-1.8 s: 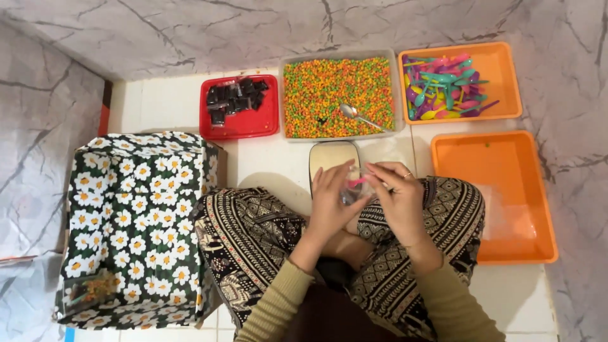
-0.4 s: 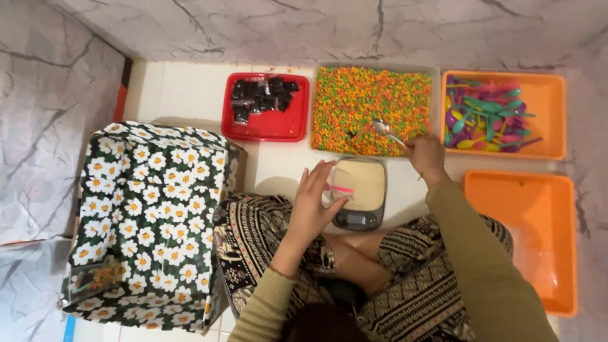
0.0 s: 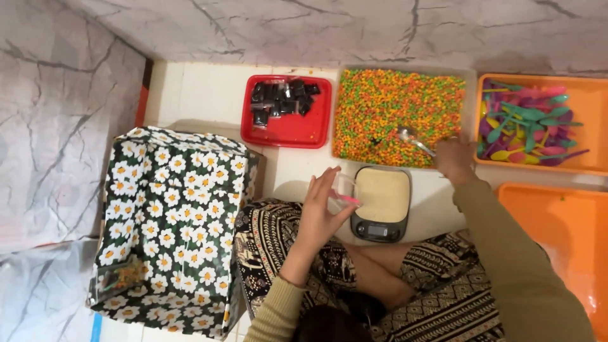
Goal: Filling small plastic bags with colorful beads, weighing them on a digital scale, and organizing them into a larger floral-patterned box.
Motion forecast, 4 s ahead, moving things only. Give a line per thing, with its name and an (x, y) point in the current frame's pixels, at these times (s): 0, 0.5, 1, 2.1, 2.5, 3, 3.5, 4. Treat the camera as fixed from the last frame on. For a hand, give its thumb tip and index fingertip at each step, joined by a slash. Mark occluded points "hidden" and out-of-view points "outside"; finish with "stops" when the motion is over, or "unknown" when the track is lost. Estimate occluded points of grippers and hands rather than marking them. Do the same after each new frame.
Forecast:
small clear plastic bag with pink spoon: (343, 193) (339, 199) (344, 192) (335, 146) (333, 150) (347, 155) (363, 147) (339, 145)
metal spoon: (416, 143) (417, 104) (396, 119) (391, 92) (377, 119) (410, 119) (390, 144) (386, 105)
left hand: (358, 205)/(338, 168) (357, 210)/(333, 174) (362, 203)/(339, 167) (346, 151)/(334, 134) (346, 158)/(329, 138) (357, 166)/(338, 140) (378, 158)/(356, 131) (353, 153)/(338, 131)
right hand: (443, 155)/(443, 152) (434, 101)/(425, 111) (419, 112)/(411, 117) (410, 92)/(405, 93) (395, 113)/(388, 116) (444, 110)/(434, 115) (392, 140)/(386, 142) (401, 105)/(397, 105)

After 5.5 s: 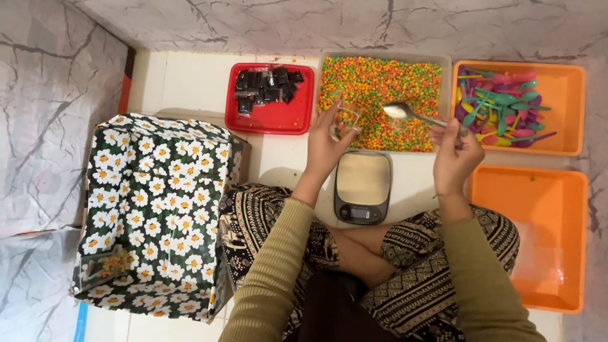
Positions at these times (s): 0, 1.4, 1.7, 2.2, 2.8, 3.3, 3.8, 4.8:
small clear plastic bag with pink spoon: (345, 123) (373, 175) (359, 168) (322, 153) (315, 147) (323, 136) (340, 121) (338, 166)
metal spoon: (416, 115) (400, 135) (400, 135) (401, 122) (405, 117) (392, 117) (363, 113) (398, 132)
left hand: (359, 130)/(340, 102) (391, 215)/(361, 156) (381, 187)/(363, 151) (345, 161)/(320, 129) (336, 151)/(310, 122) (333, 150)/(316, 118) (353, 138)/(331, 109) (359, 187)/(330, 153)
right hand: (455, 121)/(441, 126) (399, 181)/(395, 176) (402, 153)/(397, 156) (420, 136)/(419, 136) (417, 104)/(416, 118) (419, 105)/(416, 114) (376, 104)/(375, 113) (359, 194)/(364, 163)

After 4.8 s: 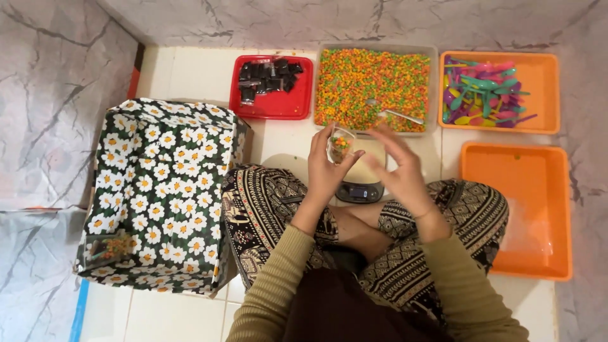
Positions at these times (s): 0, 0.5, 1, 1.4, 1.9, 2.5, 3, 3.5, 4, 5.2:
small clear plastic bag with pink spoon: (340, 145) (364, 156) (364, 156) (364, 156) (364, 156) (364, 156) (364, 156) (352, 163) (317, 151) (297, 155)
left hand: (363, 153)/(336, 122) (340, 168)/(315, 134) (292, 165)/(279, 148) (293, 170)/(285, 156) (294, 172)/(289, 160) (295, 170)/(291, 159) (298, 171)/(295, 163) (356, 199)/(344, 152) (332, 163)/(316, 136) (318, 160)/(289, 134)
right hand: (364, 154)/(368, 125) (393, 161)/(392, 159) (396, 166)/(398, 158) (419, 172)/(413, 165) (409, 175)/(404, 170) (405, 175)/(399, 171) (390, 163)/(398, 162) (364, 166)/(368, 165) (332, 113)/(331, 115) (322, 121)/(326, 109)

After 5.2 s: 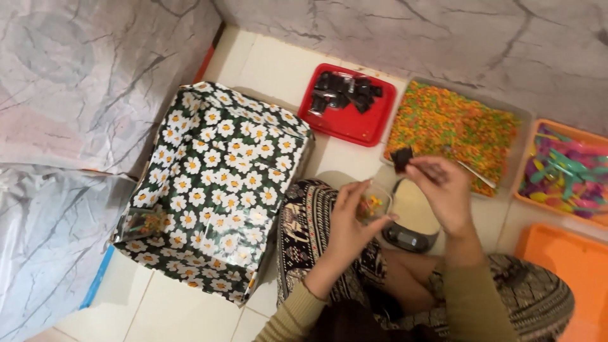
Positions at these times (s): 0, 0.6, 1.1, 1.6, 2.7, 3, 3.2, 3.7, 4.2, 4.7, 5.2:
small clear plastic bag with pink spoon: (371, 203) (429, 260) (445, 302) (453, 318) (441, 336) (442, 341) (441, 341) outside outside outside (445, 339)
small black sachet: (402, 159) (445, 267) hidden hidden hidden hidden hidden hidden hidden hidden hidden
left hand: (397, 218)/(371, 180) (442, 277)/(442, 241) (459, 323)/(473, 303) outside/(483, 339) outside/(478, 340) outside outside outside outside/(480, 338) outside/(477, 340) (471, 341)/(472, 337)
right hand: (404, 173)/(411, 162) (456, 262)/(464, 258) (463, 326)/(456, 319) outside/(474, 340) outside/(484, 339) outside outside outside/(486, 340) outside outside outside

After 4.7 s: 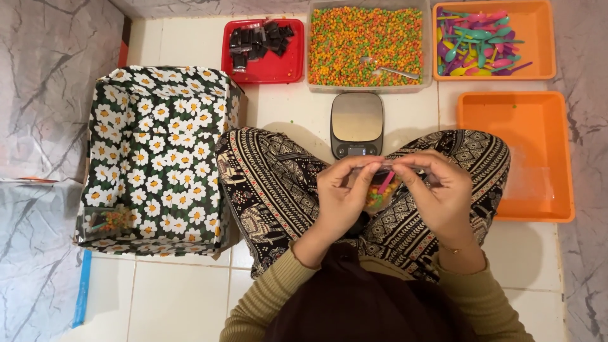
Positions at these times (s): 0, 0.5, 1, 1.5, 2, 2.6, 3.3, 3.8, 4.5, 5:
small clear plastic bag with pink spoon: (380, 187) (375, 187) (355, 198) (282, 220) (114, 231) (115, 231) (118, 235) (121, 233) (116, 231) (116, 229)
left hand: (379, 165)/(381, 160) (379, 166)/(379, 162) (363, 173)/(368, 164) (268, 214)/(269, 203) (97, 234)/(96, 231) (101, 231)/(99, 230) (94, 243)/(93, 236) (99, 235)/(93, 236) (91, 240)/(90, 236) (92, 236)/(88, 230)
right hand: (401, 167)/(396, 160) (395, 168)/(390, 163) (373, 176)/(370, 173) (302, 202)/(297, 193) (269, 193)/(254, 169) (301, 175)/(291, 156) (302, 175)/(292, 157) (302, 173)/(292, 156) (308, 170)/(298, 154) (307, 171)/(300, 155)

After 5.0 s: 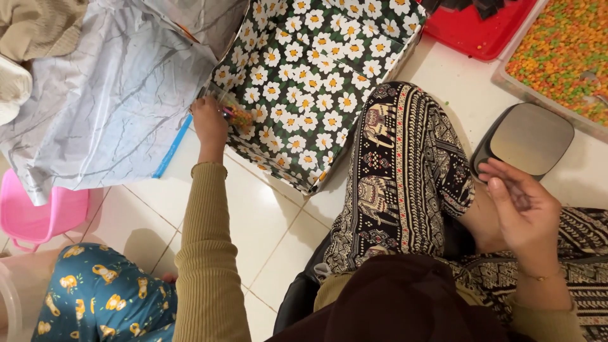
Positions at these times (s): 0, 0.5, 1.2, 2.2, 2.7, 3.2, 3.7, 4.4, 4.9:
small clear plastic bag with pink spoon: (235, 113) (243, 110) (236, 105) (237, 99) (238, 100) (243, 103) (249, 102) (260, 100) (260, 100)
left hand: (215, 108)/(214, 100) (226, 103)/(222, 102) (216, 100)/(219, 99) (215, 104)/(209, 96) (212, 102)/(213, 103) (212, 94)/(214, 93) (218, 95)/(218, 97) (209, 92)/(205, 81) (523, 165)/(542, 152)
right hand: (491, 186)/(494, 163) (493, 187)/(496, 163) (495, 186)/(497, 163) (503, 187)/(507, 165) (503, 186)/(506, 164) (498, 187)/(503, 164) (509, 189)/(513, 166) (532, 193)/(535, 173) outside

